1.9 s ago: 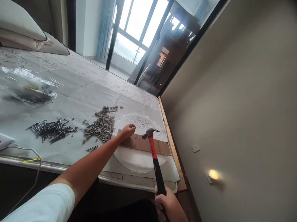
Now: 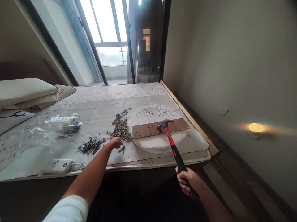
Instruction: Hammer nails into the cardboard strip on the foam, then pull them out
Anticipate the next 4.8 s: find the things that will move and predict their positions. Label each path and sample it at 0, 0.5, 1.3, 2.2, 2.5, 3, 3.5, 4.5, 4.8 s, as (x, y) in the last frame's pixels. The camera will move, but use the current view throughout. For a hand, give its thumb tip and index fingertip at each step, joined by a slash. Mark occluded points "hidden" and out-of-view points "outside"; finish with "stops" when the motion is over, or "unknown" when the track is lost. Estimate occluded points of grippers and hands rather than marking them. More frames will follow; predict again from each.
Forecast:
red and black claw hammer: (174, 150) (175, 146) (175, 145) (172, 144) (171, 137) (162, 132) (164, 130) (171, 138) (180, 143)
metal nail: (122, 146) (144, 123) (153, 121) (152, 122) (150, 122) (150, 126) (150, 126) hidden hidden
left hand: (122, 146)/(120, 147) (144, 121)/(143, 127) (153, 120)/(150, 124) (153, 123)/(151, 126) (152, 124)/(151, 125) (143, 121)/(147, 118) (142, 120)/(145, 119) (132, 116)/(134, 117) (121, 139)/(120, 140)
right hand: (179, 175)/(178, 172) (180, 173)/(177, 169) (181, 172)/(178, 169) (179, 171)/(178, 168) (182, 163)/(180, 161) (177, 155)/(176, 152) (179, 152)/(178, 148) (181, 164)/(181, 162) (189, 171)/(189, 169)

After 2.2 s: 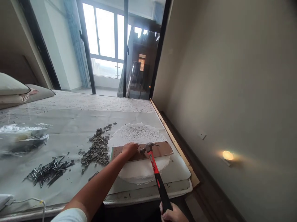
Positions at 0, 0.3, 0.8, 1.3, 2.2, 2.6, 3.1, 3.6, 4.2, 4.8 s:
red and black claw hammer: (157, 176) (158, 169) (148, 162) (150, 160) (156, 170) (166, 176) (166, 179) (168, 177) (167, 175) (167, 175)
metal nail: hidden hidden hidden hidden hidden hidden (96, 178) (123, 155) (141, 144) (140, 145)
left hand: (139, 146)/(136, 150) (138, 149)/(137, 149) (129, 144)/(133, 141) (128, 143)/(132, 141) (117, 137)/(119, 138) (99, 164)/(97, 166) (98, 179)/(95, 178) (124, 158)/(123, 159) (142, 143)/(140, 147) (141, 144)/(140, 147)
right hand: (163, 217)/(162, 213) (167, 208)/(165, 204) (162, 196)/(161, 191) (165, 191)/(164, 185) (166, 208)/(166, 205) (174, 219)/(175, 215) (176, 220)/(174, 212) (177, 219)/(174, 210) stops

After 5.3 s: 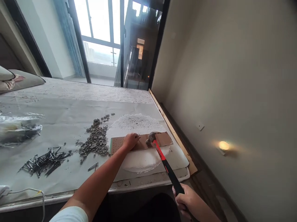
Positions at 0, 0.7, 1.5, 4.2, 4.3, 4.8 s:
red and black claw hammer: (165, 162) (160, 144) (154, 149) (162, 167) (163, 165) (163, 163)
metal nail: hidden hidden hidden hidden (121, 128) (140, 132)
right hand: (177, 199)/(175, 194) (170, 181)/(169, 177) (166, 183)/(166, 179) (165, 201)/(163, 195) (165, 200)/(163, 194) (166, 198)/(164, 192)

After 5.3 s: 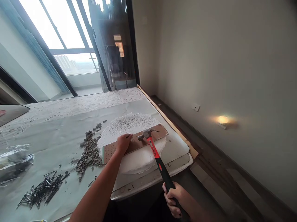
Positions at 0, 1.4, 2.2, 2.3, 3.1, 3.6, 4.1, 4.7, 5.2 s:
red and black claw hammer: (159, 161) (155, 155) (145, 143) (143, 148) (144, 151) (144, 157) (159, 163) (158, 168) (158, 164)
metal nail: (132, 136) (130, 139) (130, 138) (130, 140) (130, 142) hidden hidden hidden hidden
metal nail: hidden hidden hidden hidden hidden hidden hidden (89, 185) (96, 157)
left hand: (132, 135)/(132, 140) (130, 140)/(131, 140) (130, 141)/(133, 141) (130, 141)/(133, 142) (127, 141)/(128, 138) (123, 138)/(124, 137) (94, 144)/(97, 141) (90, 190)/(89, 190) (99, 158)/(97, 160)
right hand: (167, 197)/(164, 190) (167, 189)/(168, 185) (163, 179)/(162, 175) (162, 182)/(161, 177) (163, 182)/(161, 178) (162, 188)/(160, 182) (172, 200)/(171, 194) (168, 206)/(167, 199) (168, 202)/(165, 194)

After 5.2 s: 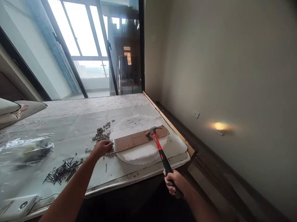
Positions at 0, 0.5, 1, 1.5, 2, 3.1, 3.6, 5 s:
red and black claw hammer: (161, 152) (163, 151) (164, 150) (164, 151) (164, 151) (157, 132) (152, 133) (160, 149)
metal nail: (112, 144) (142, 129) (141, 130) (141, 132) (141, 133) (136, 138) hidden hidden
left hand: (115, 144)/(113, 146) (143, 130)/(141, 132) (142, 128)/(141, 134) (142, 129)/(141, 134) (142, 131)/(140, 136) (137, 140)/(134, 134) (137, 141)/(131, 131) (132, 139)/(131, 135)
right hand: (168, 179)/(166, 175) (170, 177)/(168, 173) (171, 177)/(168, 173) (171, 176)/(168, 173) (171, 177)/(168, 174) (171, 156)/(170, 154) (165, 157)/(163, 154) (168, 172)/(169, 171)

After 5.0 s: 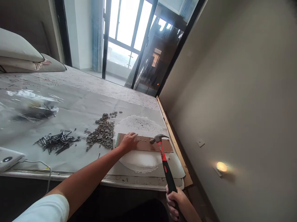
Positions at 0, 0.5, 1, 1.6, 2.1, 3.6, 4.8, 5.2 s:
red and black claw hammer: (165, 164) (165, 171) (165, 168) (165, 166) (167, 166) (165, 164) (167, 148) (171, 147)
metal nail: (99, 157) (98, 160) (100, 156) (139, 134) (153, 134) (150, 137) (146, 140) (146, 140)
left hand: (137, 139)/(138, 134) (107, 153)/(101, 154) (108, 150)/(104, 151) (136, 135)/(136, 133) (152, 133)/(148, 137) (150, 137)/(148, 139) (142, 143)/(141, 128) (142, 143)/(140, 127)
right hand: (168, 194)/(168, 192) (164, 201)/(162, 198) (164, 199)/(162, 196) (164, 197)/(161, 193) (165, 196)/(164, 193) (168, 197)/(164, 192) (177, 180)/(176, 176) (179, 181)/(178, 177)

